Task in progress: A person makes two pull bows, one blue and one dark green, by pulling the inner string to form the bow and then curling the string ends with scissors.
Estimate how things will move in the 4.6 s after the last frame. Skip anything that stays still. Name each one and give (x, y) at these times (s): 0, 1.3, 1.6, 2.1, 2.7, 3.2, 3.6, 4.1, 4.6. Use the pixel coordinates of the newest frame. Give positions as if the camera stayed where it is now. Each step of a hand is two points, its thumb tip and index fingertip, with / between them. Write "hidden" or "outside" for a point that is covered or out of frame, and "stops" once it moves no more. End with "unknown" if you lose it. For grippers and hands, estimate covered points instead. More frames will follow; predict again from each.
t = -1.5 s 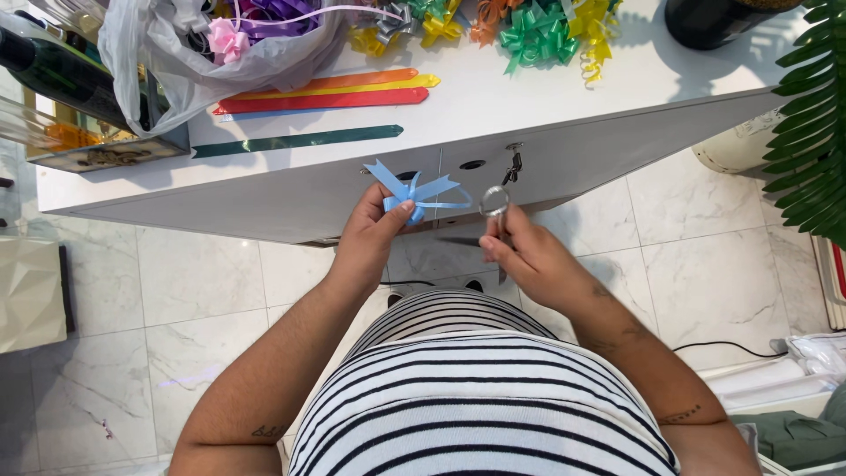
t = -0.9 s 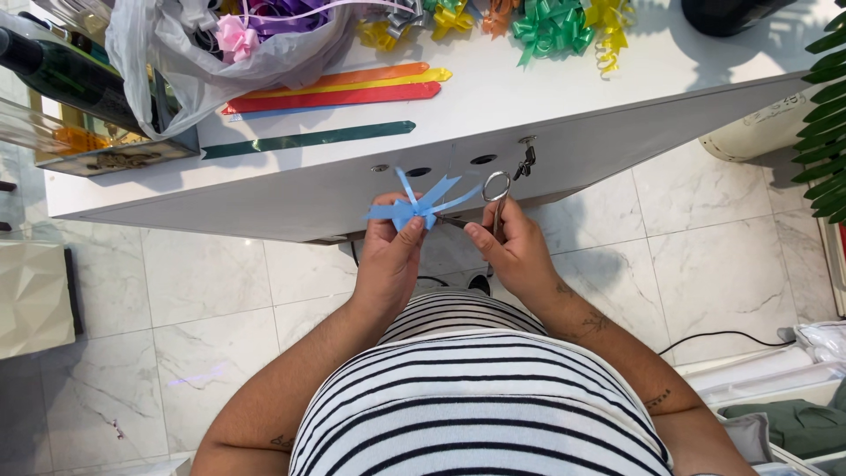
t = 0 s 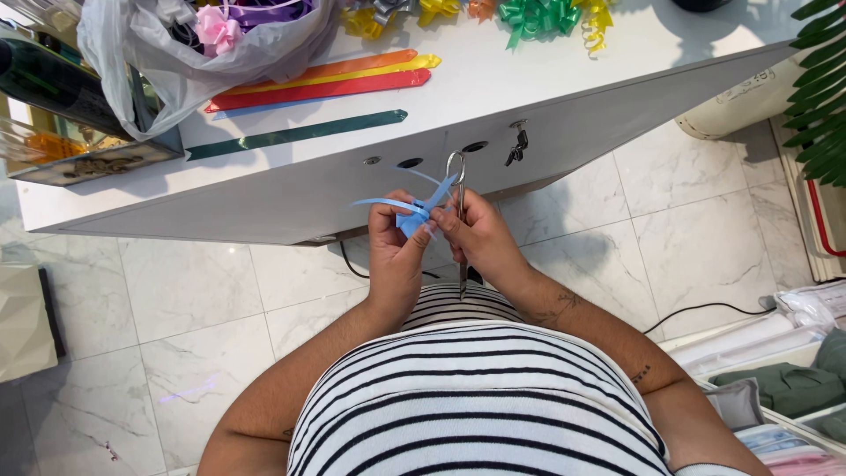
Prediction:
light blue pull bow: (415, 217) (433, 186) (449, 222) (434, 242) (357, 223) (370, 240) (360, 240) (362, 252) (329, 248)
silver metal scissors: (461, 225) (477, 205) (514, 211) (507, 247) (559, 228) (450, 248) (436, 237) (411, 249) (456, 239)
left hand: (429, 219)/(404, 216) (435, 186)/(427, 183) (460, 233)/(452, 229) (439, 248)/(442, 239) (362, 229)/(364, 225) (379, 252)/(372, 241) (370, 248)/(363, 240) (374, 263)/(370, 262) (331, 249)/(336, 246)
right hand: (434, 207)/(446, 219) (450, 190)/(471, 201) (475, 215)/(505, 211) (491, 237)/(494, 249) (586, 198)/(557, 229) (418, 262)/(443, 247) (394, 241)/(433, 235) (375, 258)/(412, 254) (450, 213)/(455, 239)

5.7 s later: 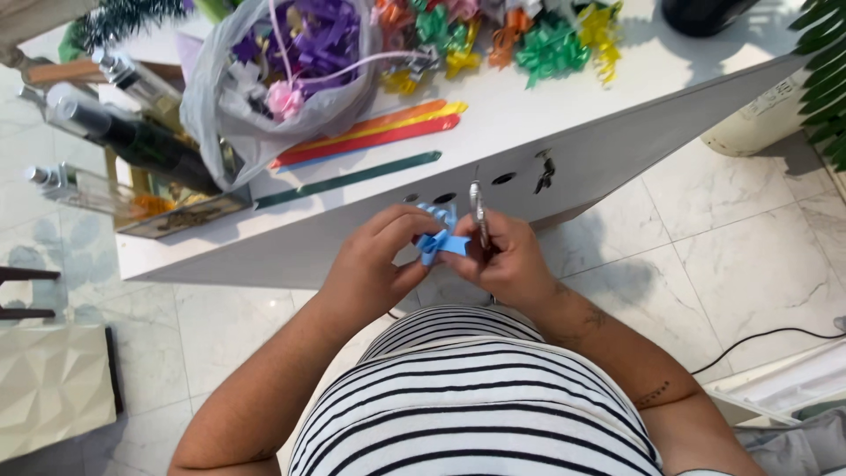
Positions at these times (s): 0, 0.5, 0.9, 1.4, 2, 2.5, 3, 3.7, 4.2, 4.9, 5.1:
light blue pull bow: (435, 239) (433, 136) (491, 36) outside outside stops
silver metal scissors: (484, 235) (617, 144) (591, 141) (545, 125) (543, 112) (542, 105) stops
dark green pull bow ribbon: (349, 178) (349, 178) (349, 178) (349, 178) (349, 178) (387, 177) (387, 224) (335, 282) (301, 309) (321, 299) (317, 303)
left hand: (439, 254)/(442, 228) (429, 140)/(444, 121) (462, 50)/(497, 19) (555, 10)/(574, 6) (502, 45)/(509, 54) (380, 202)/(371, 182) (326, 243)/(327, 237) (356, 284)/(350, 284) (314, 291)/(308, 276) (336, 289)/(342, 265) (327, 285)/(341, 262)
right hand: (441, 257)/(457, 240) (593, 129)/(594, 126) (548, 184)/(555, 123) (509, 134)/(500, 118) (511, 119)/(503, 112) (426, 184)/(421, 175) (475, 213)/(474, 212) (357, 290)/(358, 283) (329, 293)/(329, 288) (352, 286)/(352, 285) (355, 294)/(353, 295)

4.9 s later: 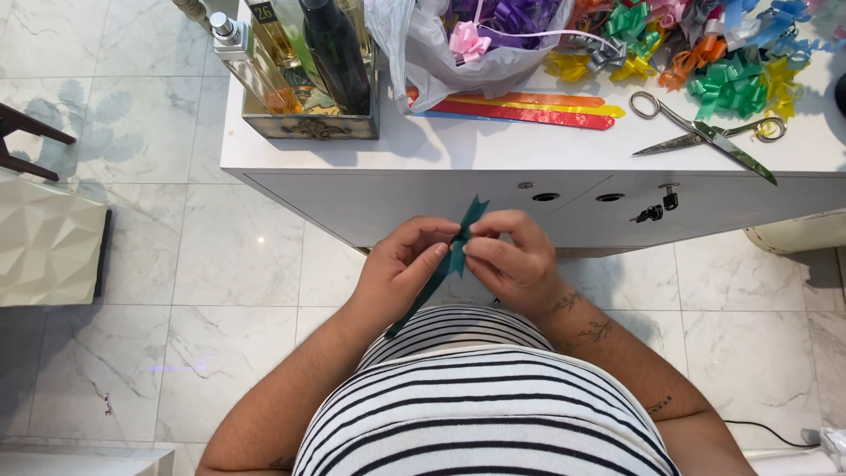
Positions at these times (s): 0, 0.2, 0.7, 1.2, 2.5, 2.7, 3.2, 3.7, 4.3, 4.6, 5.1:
dark green pull bow ribbon: (456, 251) (454, 255) (471, 261) (453, 264) (460, 314) (458, 303) (452, 293) (455, 310) (448, 323) (487, 332) (610, 324)
left hand: (446, 246)/(458, 224) (443, 239)/(464, 221) (460, 246)/(456, 209) (457, 254)/(453, 238) (461, 273)/(457, 265) (460, 265)/(456, 262) (459, 258)/(461, 250) (465, 272)/(465, 267) (454, 269)/(451, 268) (475, 285)/(469, 289) (522, 296)/(516, 294)
right hand: (462, 249)/(465, 248) (462, 257)/(461, 258) (466, 262)/(464, 261) (463, 256)/(465, 240) (459, 252)/(460, 251) (455, 252)/(456, 251) (461, 234)/(463, 234) (469, 210)/(470, 212) (533, 152)/(538, 161) (586, 132)/(595, 150) (722, 165)/(724, 176)

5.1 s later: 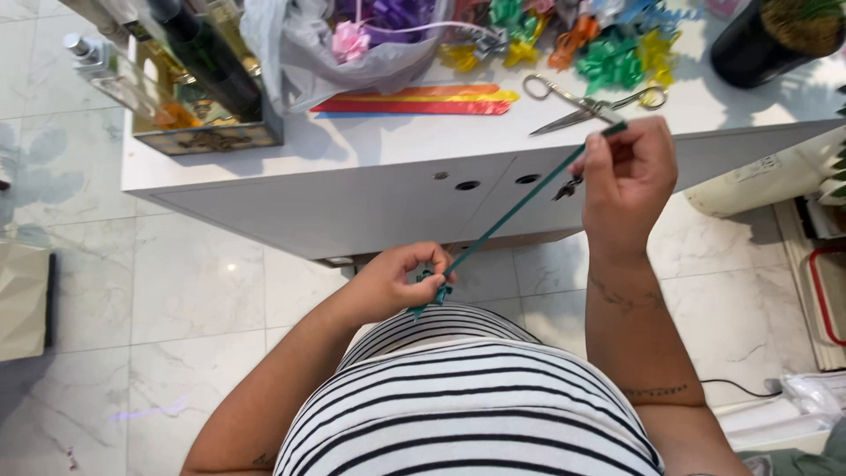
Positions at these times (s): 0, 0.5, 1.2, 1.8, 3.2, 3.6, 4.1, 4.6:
dark green pull bow ribbon: (434, 287) (493, 282) (536, 311) (543, 291) (527, 227) (554, 240) (551, 253) (550, 269)
left hand: (446, 283)/(441, 282) (499, 270)/(490, 269) (534, 299)/(531, 297) (550, 282)/(547, 271) (521, 227)/(513, 228) (544, 235)/(545, 231) (549, 248)/(552, 237) (543, 261)/(543, 253)
right hand: (599, 136)/(603, 146) (628, 213)/(630, 181) (554, 260)/(538, 257) (557, 215)/(542, 216) (529, 266)/(518, 263) (589, 190)/(577, 201) (535, 219)/(533, 225) (557, 248)/(538, 246)

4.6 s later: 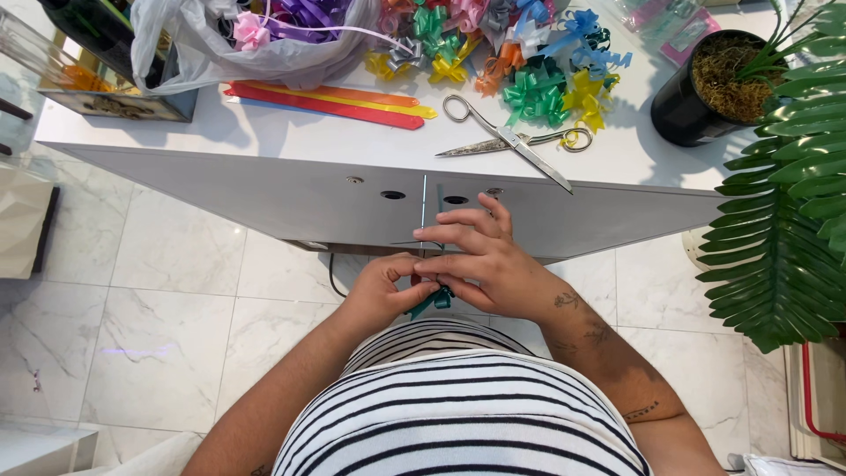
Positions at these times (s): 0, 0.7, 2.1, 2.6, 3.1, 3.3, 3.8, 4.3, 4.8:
dark green pull bow ribbon: (435, 296) (438, 294) (427, 277) (432, 264) (433, 254) (432, 249) (432, 271) (432, 281) (440, 284)
left hand: (437, 287)/(441, 278) (441, 288)/(446, 278) (421, 257)/(394, 194) (423, 258)/(395, 198) (432, 256)/(436, 242) (426, 251)/(426, 244) (437, 263)/(430, 261) (432, 268)/(429, 266) (449, 275)/(444, 265)
right hand: (437, 276)/(418, 271) (447, 281)/(451, 276) (429, 250)/(444, 268) (440, 240)/(447, 261) (440, 240)/(436, 250) (450, 235)/(441, 250) (450, 238)/(441, 255) (451, 240)/(441, 261) (437, 241)/(444, 251)

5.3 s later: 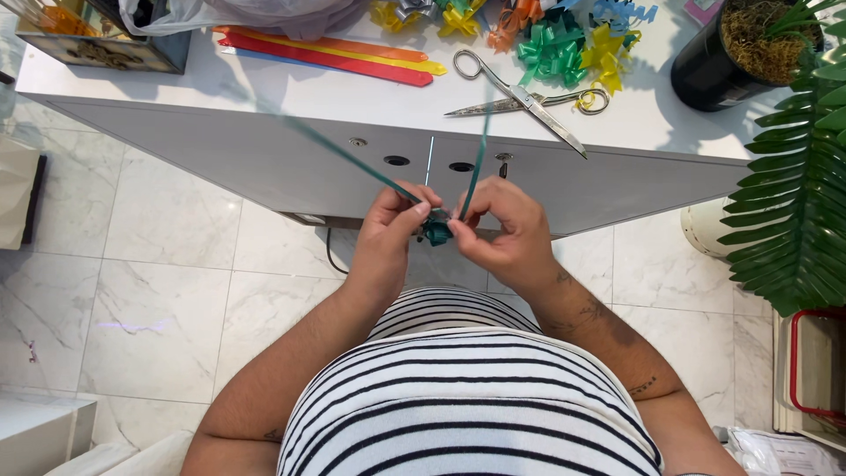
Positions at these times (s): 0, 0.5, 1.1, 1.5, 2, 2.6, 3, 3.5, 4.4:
dark green pull bow ribbon: (438, 230) (439, 240) (425, 232) (396, 217) (393, 229) (408, 226) (410, 233) (404, 225) (396, 223)
left hand: (423, 201)/(425, 200) (422, 242)/(426, 248) (391, 230)/(399, 244) (381, 196)/(389, 201) (350, 226)/(369, 224) (393, 224)/(392, 213) (402, 240)/(404, 219) (391, 229)/(387, 219) (406, 241)/(389, 225)
right hand: (448, 221)/(458, 224) (474, 201)/(475, 223) (477, 200)/(474, 226) (449, 163)/(450, 187) (411, 202)/(416, 217) (414, 233)/(424, 248) (455, 205)/(459, 218) (511, 260)/(489, 246) (404, 232)/(407, 227)

